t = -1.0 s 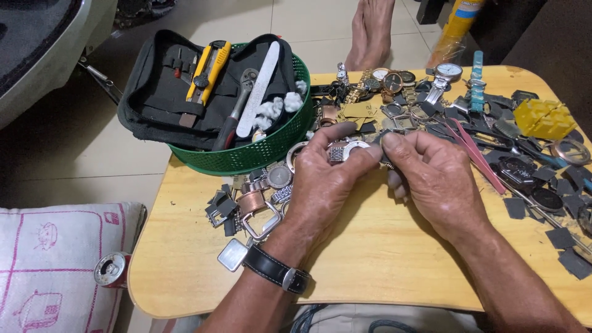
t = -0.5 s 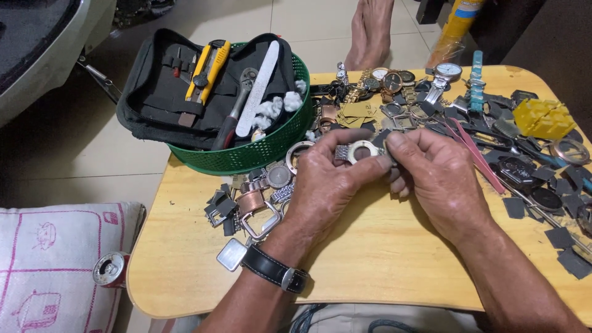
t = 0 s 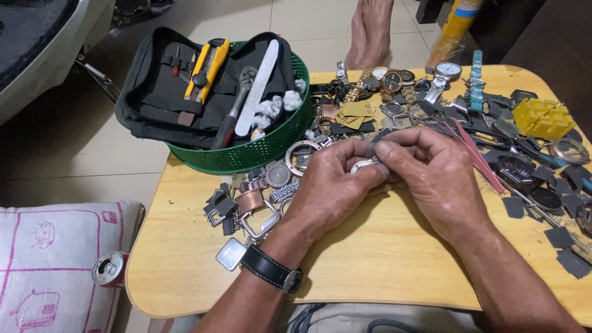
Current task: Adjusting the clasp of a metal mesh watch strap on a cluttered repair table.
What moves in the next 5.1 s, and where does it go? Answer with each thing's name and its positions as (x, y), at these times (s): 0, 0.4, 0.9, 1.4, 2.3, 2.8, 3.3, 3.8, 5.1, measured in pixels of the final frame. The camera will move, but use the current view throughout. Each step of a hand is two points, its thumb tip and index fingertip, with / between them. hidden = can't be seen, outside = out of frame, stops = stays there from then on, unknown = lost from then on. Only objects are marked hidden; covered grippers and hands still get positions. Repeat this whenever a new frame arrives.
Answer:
silver watch with metal mesh strap: (364, 167) (370, 167) (371, 166) (372, 168) (375, 173) (375, 174) (379, 172) (379, 168) (369, 158)
left hand: (382, 174)/(384, 158) (383, 173)/(386, 160) (377, 172)/(380, 150) (379, 172)/(383, 157) (376, 172)/(383, 159) (378, 171)/(384, 159) (379, 174)/(385, 156) (388, 174)/(383, 176) (369, 163)/(381, 154)
right hand: (384, 153)/(383, 143) (390, 147)/(387, 138) (384, 158)/(382, 142) (384, 150)/(384, 140) (386, 157)/(395, 130) (382, 157)/(386, 140) (396, 141)/(400, 130) (398, 147)/(398, 133) (390, 147)/(395, 141)

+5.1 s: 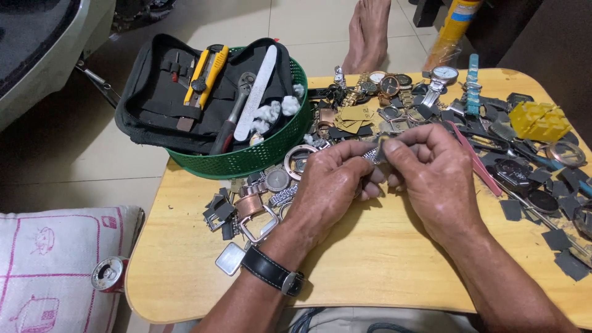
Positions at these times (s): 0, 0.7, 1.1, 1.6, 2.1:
silver watch with metal mesh strap: (369, 161) (373, 166) (376, 166) (387, 157) (376, 163)
small folded dark sandpaper piece: (381, 150) (386, 149) (386, 149) (401, 142) (387, 150)
left hand: (369, 165)/(381, 157) (381, 166)/(384, 168) (373, 163)/(379, 149) (381, 160)/(382, 175) (380, 158)/(388, 167)
right hand: (390, 150)/(395, 144) (394, 154)/(397, 131) (393, 157)/(392, 124) (410, 137)/(414, 125) (400, 145)/(394, 135)

